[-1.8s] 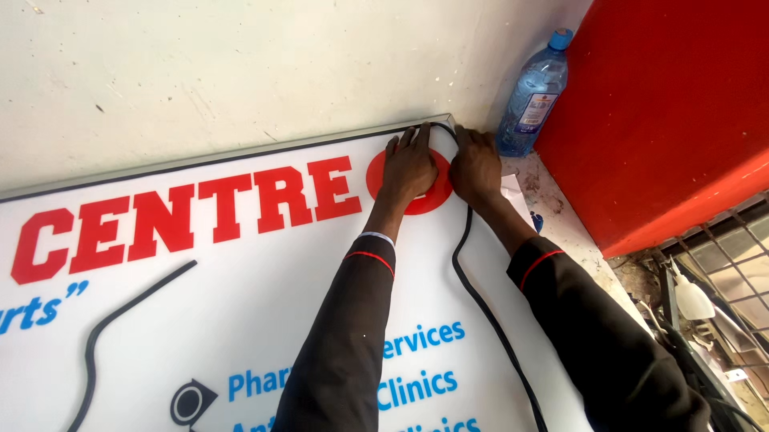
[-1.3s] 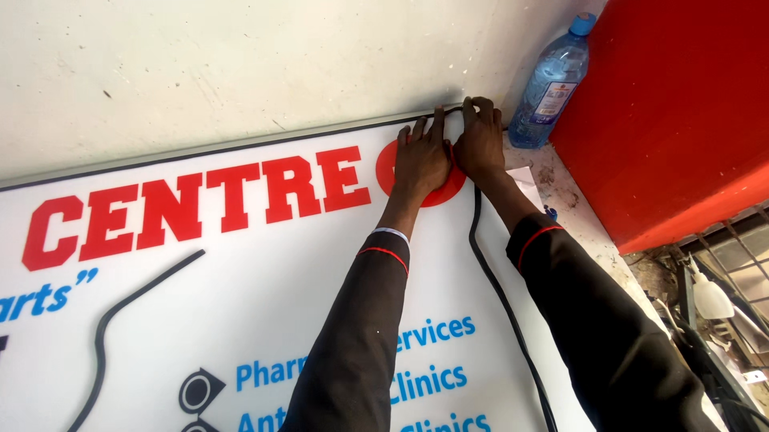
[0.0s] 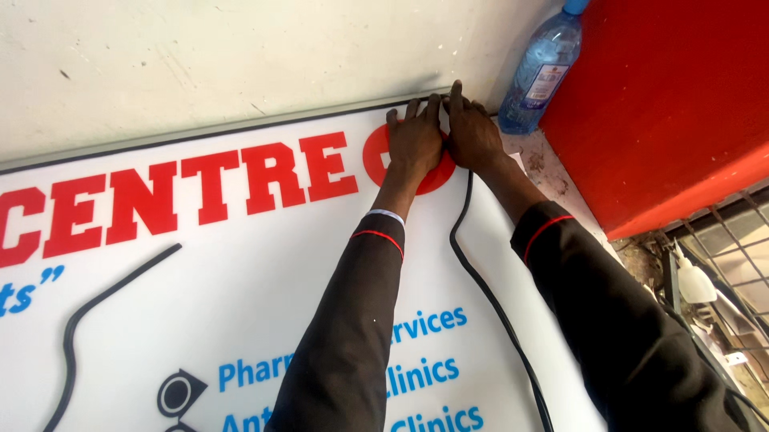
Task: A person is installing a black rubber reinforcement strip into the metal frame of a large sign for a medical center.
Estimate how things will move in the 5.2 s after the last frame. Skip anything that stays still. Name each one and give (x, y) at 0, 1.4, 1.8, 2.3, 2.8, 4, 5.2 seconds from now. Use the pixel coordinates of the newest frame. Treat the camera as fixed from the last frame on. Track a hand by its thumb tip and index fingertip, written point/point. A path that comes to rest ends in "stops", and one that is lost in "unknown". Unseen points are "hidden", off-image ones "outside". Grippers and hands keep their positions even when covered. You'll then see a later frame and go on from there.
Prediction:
black rubber strip: (453, 238) (462, 230) (462, 238) (468, 235) (466, 230) (477, 230) (472, 225)
left hand: (440, 123)/(440, 93) (437, 130)/(409, 98) (439, 141)/(404, 116) (437, 137)/(408, 115) (435, 135)/(406, 113) (436, 134)/(405, 108) (438, 129)/(410, 109)
right hand: (451, 130)/(452, 83) (442, 130)/(453, 83) (437, 139)/(456, 95) (432, 120)/(454, 97) (462, 103)/(475, 87) (456, 96)/(467, 102) (463, 107)/(481, 111)

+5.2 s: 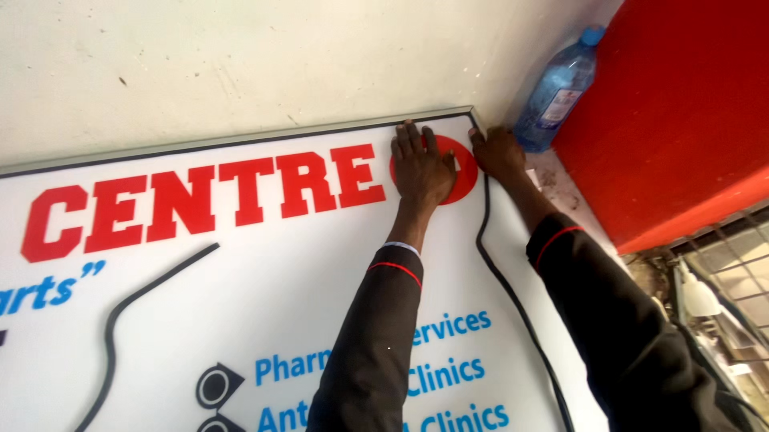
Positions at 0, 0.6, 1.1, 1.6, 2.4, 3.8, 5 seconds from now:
black rubber strip: (479, 242) (480, 238) (479, 237) (478, 242) (480, 243) (500, 266) (513, 277)
left hand: (452, 150)/(426, 130) (450, 149)/(426, 130) (449, 148)/(424, 129) (448, 151)/(423, 131) (445, 153)/(420, 125) (506, 242)/(501, 220) (518, 264)/(501, 237)
right hand: (474, 129)/(490, 133) (470, 122)/(479, 140) (471, 117)/(478, 136) (473, 129)/(481, 140) (467, 111)/(481, 131) (475, 139)/(490, 152) (479, 154)/(490, 173)

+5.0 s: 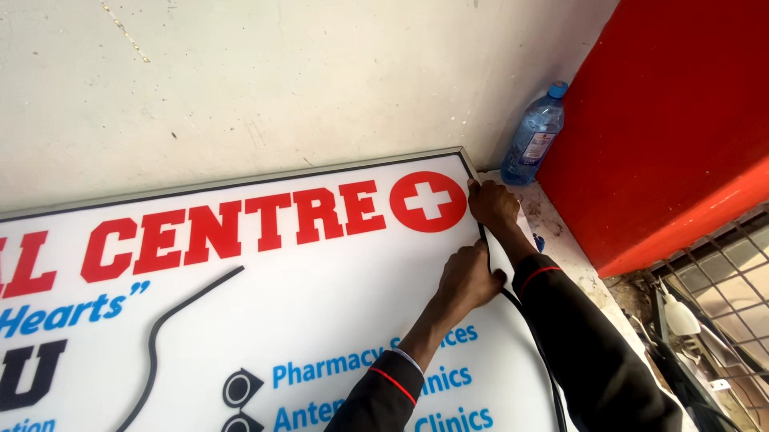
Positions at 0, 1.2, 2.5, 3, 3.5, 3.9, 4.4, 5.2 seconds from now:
black rubber strip: (500, 288) (510, 300) (514, 282) (515, 279) (512, 281) (515, 301) (518, 300) (498, 308)
left hand: (499, 273)/(486, 252) (506, 285)/(500, 263) (524, 304)/(514, 276) (526, 304)/(517, 279) (523, 301)/(516, 277) (531, 327)/(518, 301) (529, 327)/(521, 298) (507, 342)/(501, 315)
right hand: (470, 183)/(481, 199) (467, 159)/(476, 178) (481, 187)/(490, 204) (478, 180)/(488, 199) (476, 176)/(486, 191) (483, 202)/(493, 212) (483, 197)/(494, 212) (480, 209)/(493, 220)

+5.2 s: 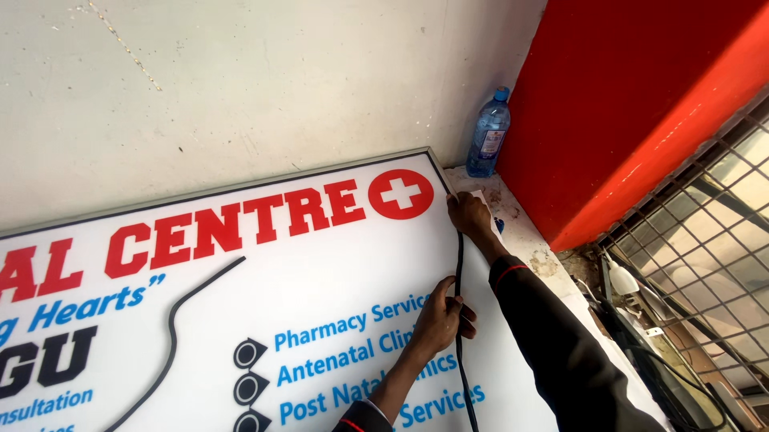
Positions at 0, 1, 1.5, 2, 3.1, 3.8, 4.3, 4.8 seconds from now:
right hand: (442, 199)/(455, 208) (443, 182)/(455, 205) (439, 171)/(451, 187) (444, 195)/(460, 207) (444, 189)/(455, 204) (453, 202)/(463, 213) (450, 193)/(457, 214) (451, 195)/(456, 205)

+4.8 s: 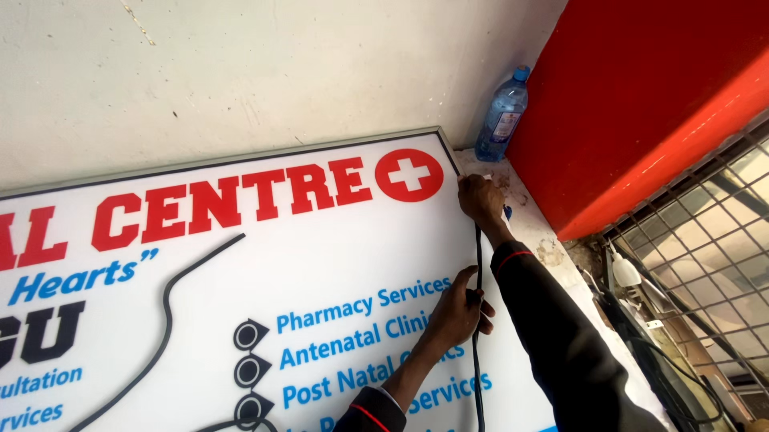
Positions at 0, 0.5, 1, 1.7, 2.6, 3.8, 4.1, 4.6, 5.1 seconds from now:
black rubber strip: (479, 264) (476, 269) (477, 268) (479, 273) (482, 280) (477, 299) stops
left hand: (480, 293)/(478, 271) (472, 291)/(473, 268) (474, 291)/(475, 267) (480, 286)/(481, 272) (485, 294)/(484, 281) (464, 235)/(471, 189) (470, 235)/(464, 186) (460, 225)/(450, 190) (465, 228)/(472, 197)
right hand: (461, 180)/(464, 191) (468, 199)/(472, 210) (469, 207)/(474, 216) (473, 214)/(483, 219) (477, 219)/(482, 223) (476, 223)/(485, 233) (474, 220)/(483, 227) (475, 204)/(477, 216) (479, 219)/(487, 232)

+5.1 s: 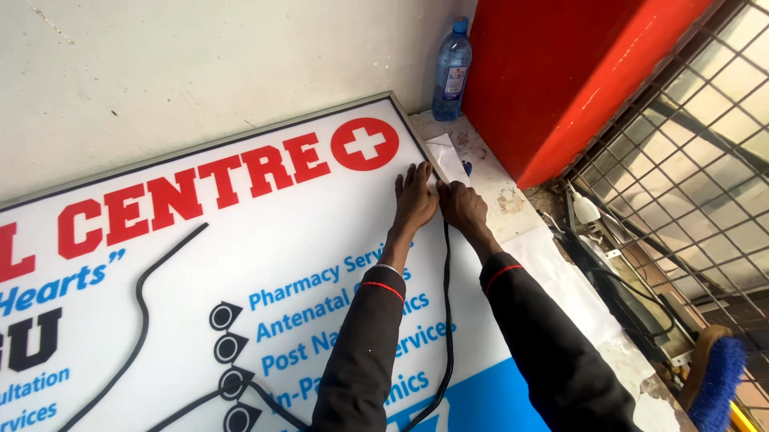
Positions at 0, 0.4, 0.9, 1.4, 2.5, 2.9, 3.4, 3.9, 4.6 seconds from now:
black rubber strip: (447, 254) (450, 257) (451, 262) (451, 266) (453, 270) (453, 281) stops
left hand: (426, 194)/(430, 162) (430, 199)/(436, 172) (436, 206)/(444, 177) (434, 209)/(442, 171) (435, 214)/(447, 189) (440, 218)/(455, 200) (436, 219)/(448, 186) (437, 222)/(454, 193) (432, 217)/(442, 181)
right hand: (439, 183)/(450, 194) (442, 185)/(454, 195) (447, 194)/(455, 208) (449, 197)/(454, 205) (452, 208)/(455, 221) stops

